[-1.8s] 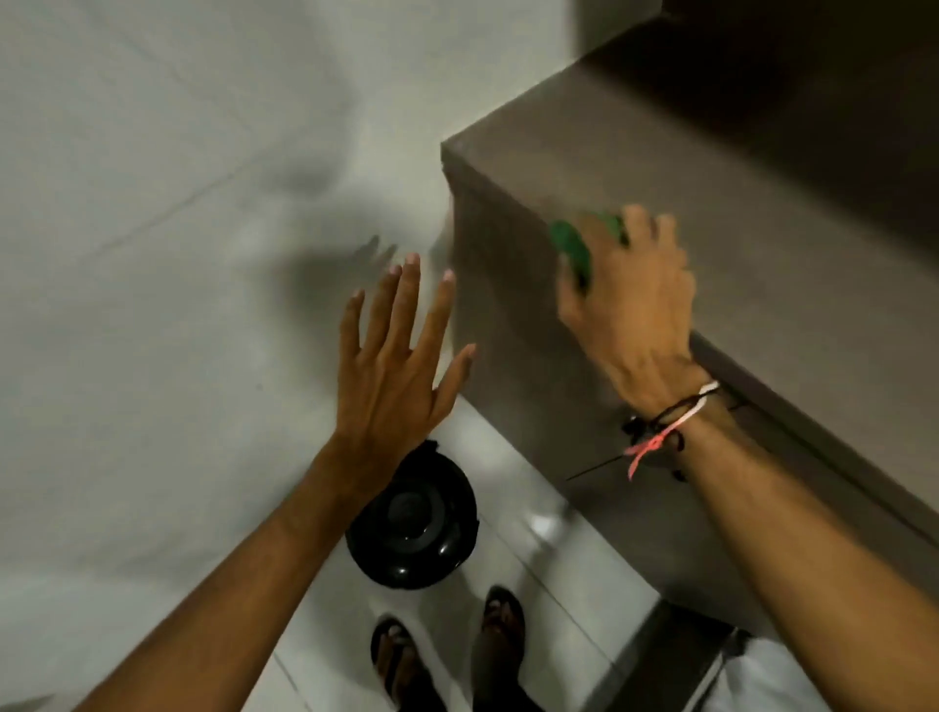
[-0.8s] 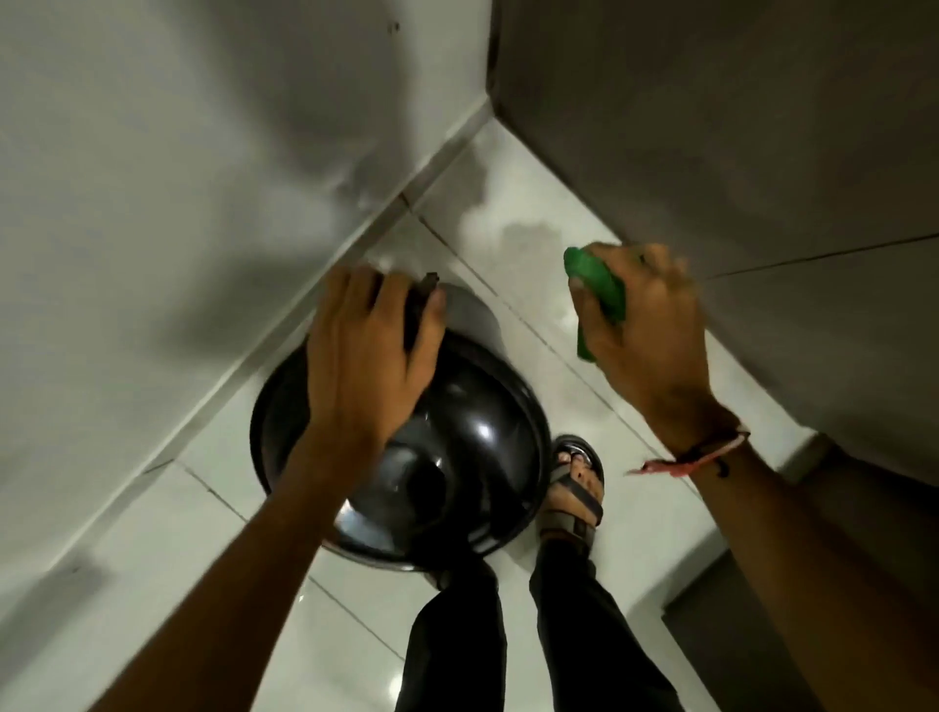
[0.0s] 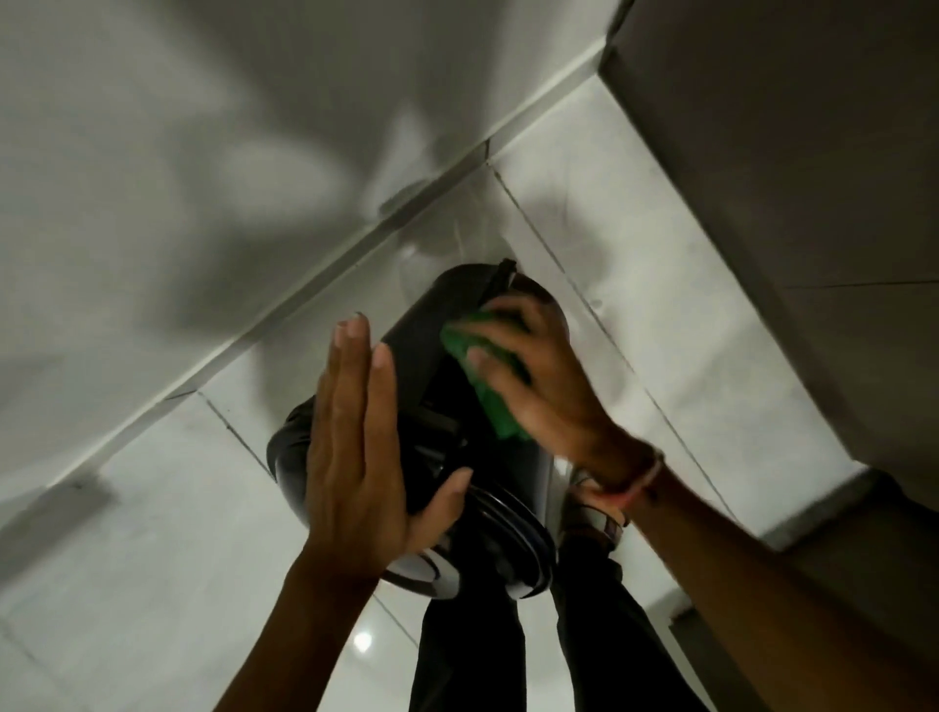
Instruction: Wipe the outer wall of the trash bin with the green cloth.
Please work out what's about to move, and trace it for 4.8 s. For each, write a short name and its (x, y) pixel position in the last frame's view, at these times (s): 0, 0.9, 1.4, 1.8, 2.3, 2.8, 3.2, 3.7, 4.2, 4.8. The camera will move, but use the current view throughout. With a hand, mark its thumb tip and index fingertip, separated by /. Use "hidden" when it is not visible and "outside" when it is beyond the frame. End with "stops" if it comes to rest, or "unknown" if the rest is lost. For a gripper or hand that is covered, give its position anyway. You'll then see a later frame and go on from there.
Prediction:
black trash bin: (433, 418) (434, 419) (443, 414) (458, 420) (452, 418) (463, 416) (450, 418) (471, 421) (448, 410) (487, 425)
green cloth: (484, 374) (501, 285) (489, 277) (489, 376) (469, 340) (474, 305) (483, 399) (551, 363) (527, 406) (525, 360)
left hand: (454, 436)/(369, 334) (423, 467)/(366, 369) (388, 398)/(378, 316) (374, 457)/(352, 378) (386, 432)/(357, 360) (372, 427)/(346, 365) (325, 426)/(313, 378) (374, 449)/(367, 420) (329, 432)/(330, 410) (520, 455)/(495, 413)
right hand: (472, 352)/(456, 321) (483, 258)/(480, 259) (475, 256)/(469, 253) (482, 361)/(464, 333) (458, 332)/(438, 307) (470, 289)/(459, 280) (467, 416)/(431, 381) (546, 320)/(527, 336) (514, 415)/(501, 371) (509, 355)/(498, 324)

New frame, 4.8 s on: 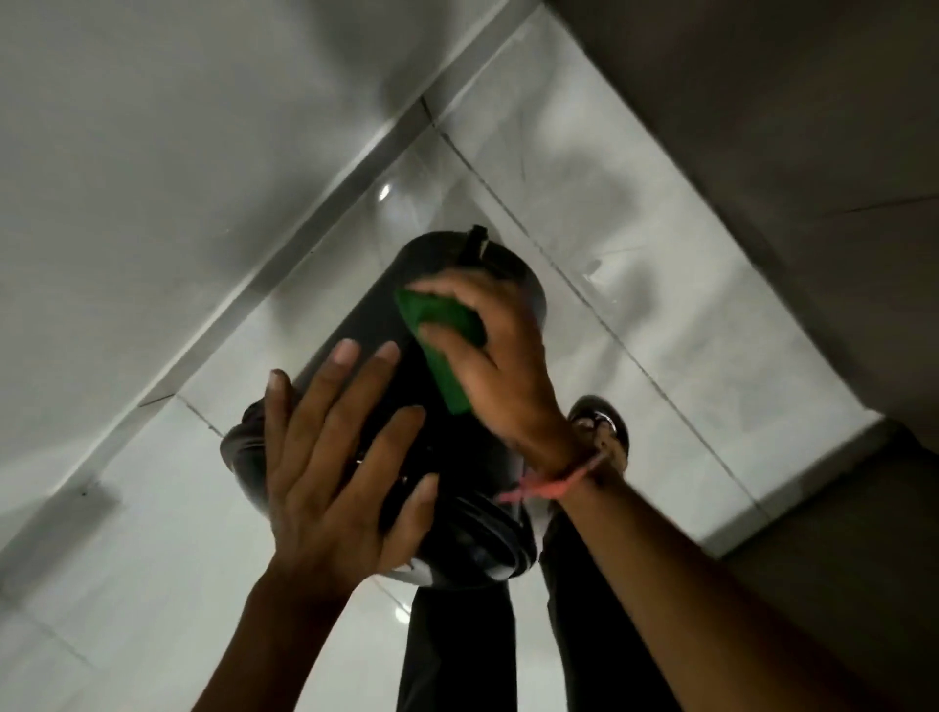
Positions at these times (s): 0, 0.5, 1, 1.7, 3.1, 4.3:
black trash bin: (411, 411) (327, 484) (364, 506) (390, 557) (421, 555) (409, 587)
green cloth: (440, 338) (478, 440) (495, 399) (584, 397) (562, 482) (457, 432)
left hand: (418, 444)/(402, 399) (367, 442)/(337, 359) (326, 434)/(259, 379) (367, 510)/(339, 435) (459, 606)/(435, 516) (373, 535)/(344, 467)
right hand: (425, 334)/(415, 301) (482, 437)/(451, 421) (491, 382)/(474, 378) (577, 383)/(576, 347) (552, 468)/(543, 429) (433, 402)/(436, 409)

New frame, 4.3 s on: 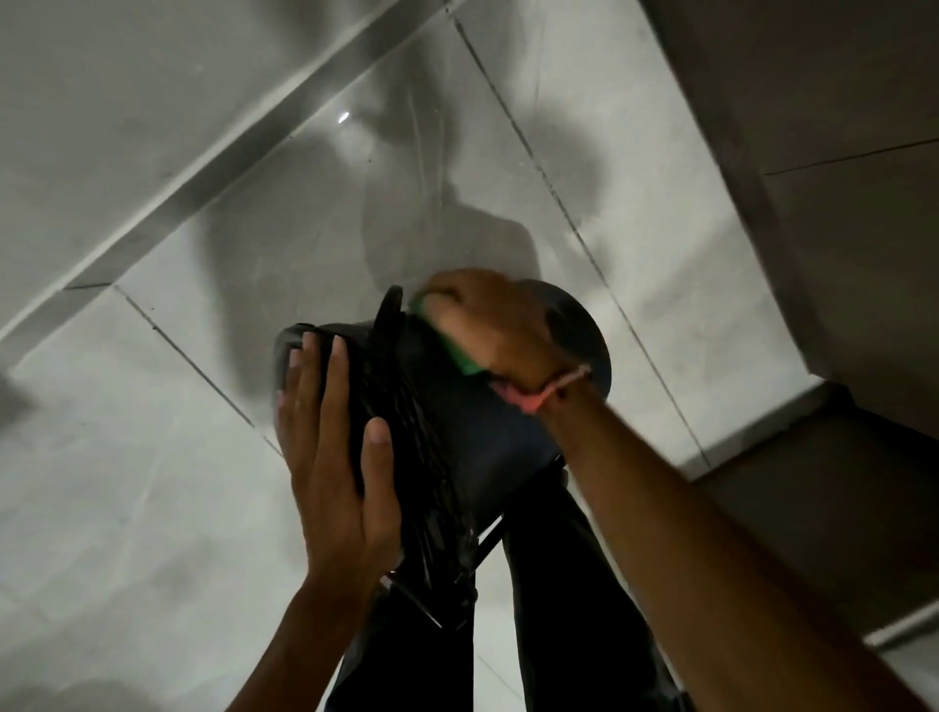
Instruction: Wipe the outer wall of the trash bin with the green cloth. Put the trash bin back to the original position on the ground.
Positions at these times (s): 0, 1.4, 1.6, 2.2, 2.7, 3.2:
black trash bin: (440, 426) (485, 415) (469, 405) (489, 392) (463, 337) (455, 180)
green cloth: (452, 335) (586, 377) (537, 315) (596, 361) (519, 200) outside
left hand: (365, 416)/(334, 345) (432, 385)/(413, 317) (433, 392)/(414, 323) (420, 410)/(383, 342) (486, 281)/(404, 259) outside
right hand: (432, 298)/(430, 310) (620, 348)/(601, 362) (527, 281)/(523, 301) (590, 362)/(599, 323) (529, 170)/(506, 151) unknown

